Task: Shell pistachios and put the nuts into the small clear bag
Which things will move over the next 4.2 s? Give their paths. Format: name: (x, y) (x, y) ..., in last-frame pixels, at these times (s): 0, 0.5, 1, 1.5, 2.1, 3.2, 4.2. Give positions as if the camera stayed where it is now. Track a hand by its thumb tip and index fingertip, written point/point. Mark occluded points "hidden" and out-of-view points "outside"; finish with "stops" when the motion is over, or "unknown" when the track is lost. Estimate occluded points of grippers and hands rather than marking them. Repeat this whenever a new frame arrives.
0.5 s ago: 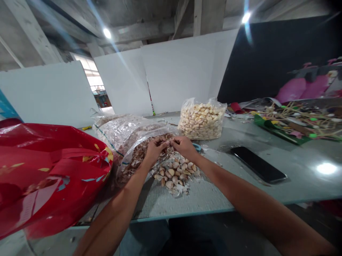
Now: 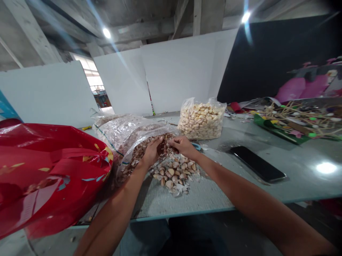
left hand: (164, 138)/(165, 143) (170, 145)/(174, 142) (180, 155)/(192, 154) (193, 160)/(194, 152) (191, 176)/(189, 175) (187, 177)/(190, 180) (183, 171)/(183, 171)
right hand: (168, 141)/(171, 150) (169, 142)/(171, 157) (177, 144)/(181, 180) (167, 158)/(176, 189) (196, 165)/(205, 201) (197, 165)/(211, 198) (187, 162)/(184, 167)

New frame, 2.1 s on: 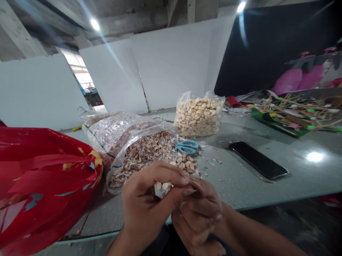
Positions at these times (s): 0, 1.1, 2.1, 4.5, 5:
left hand: (189, 188)/(186, 188) (184, 188)/(189, 193) (180, 178)/(179, 179) (242, 227)/(205, 237) (246, 239)/(208, 241)
right hand: (195, 169)/(207, 211) (196, 171)/(214, 210) (184, 168)/(181, 174) unknown

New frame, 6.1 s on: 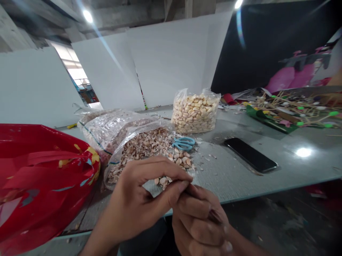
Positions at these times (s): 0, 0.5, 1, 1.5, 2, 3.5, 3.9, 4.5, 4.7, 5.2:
left hand: (181, 183)/(190, 184) (178, 183)/(184, 182) (168, 182)/(183, 182) (177, 186)/(183, 185) (178, 182)/(186, 184) (210, 203)/(219, 193) (210, 205)/(195, 181) (188, 189)/(197, 190) (189, 190)/(195, 194) (193, 193)/(199, 196)
right hand: (176, 183)/(181, 215) (180, 177)/(184, 209) (175, 185)/(178, 216) (180, 169)/(199, 208) (183, 174)/(189, 206) unknown

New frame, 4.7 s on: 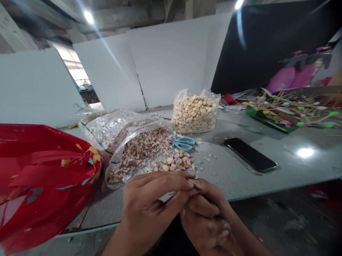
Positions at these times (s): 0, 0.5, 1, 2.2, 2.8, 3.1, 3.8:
left hand: (188, 188)/(194, 192) (192, 191)/(199, 193) (190, 188)/(196, 191) (180, 178)/(180, 178) (181, 178)/(175, 181) (184, 180)/(178, 182) (175, 171)/(173, 178)
right hand: (192, 175)/(215, 208) (187, 179)/(200, 217) (190, 171)/(215, 213) (185, 172)/(181, 177) (181, 176)/(177, 175) (181, 178)/(183, 176) (181, 172)/(189, 177)

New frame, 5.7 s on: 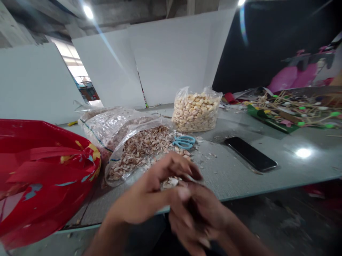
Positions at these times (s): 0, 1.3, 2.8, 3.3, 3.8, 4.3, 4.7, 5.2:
pale pistachio nut: hidden (165, 160) (160, 139) (157, 137) (157, 138) (160, 137) (159, 137) (157, 138)
left hand: (185, 183)/(183, 177) (166, 165)/(170, 159) (162, 142)/(161, 137) (158, 140)/(157, 133) (159, 141)/(159, 136) (162, 139)/(161, 134) (162, 138)/(160, 134) (159, 140)/(160, 135)

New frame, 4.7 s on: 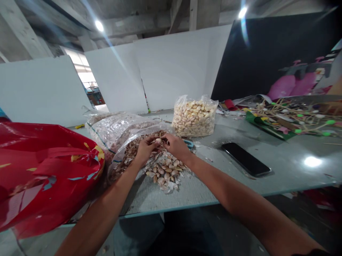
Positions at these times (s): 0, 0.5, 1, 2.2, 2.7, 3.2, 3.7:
right hand: (164, 142)/(161, 140) (161, 142)/(158, 138) (163, 141)/(160, 140) (164, 140)/(161, 140) (164, 142)/(162, 141) (169, 137)/(168, 137) (163, 142)/(160, 140)

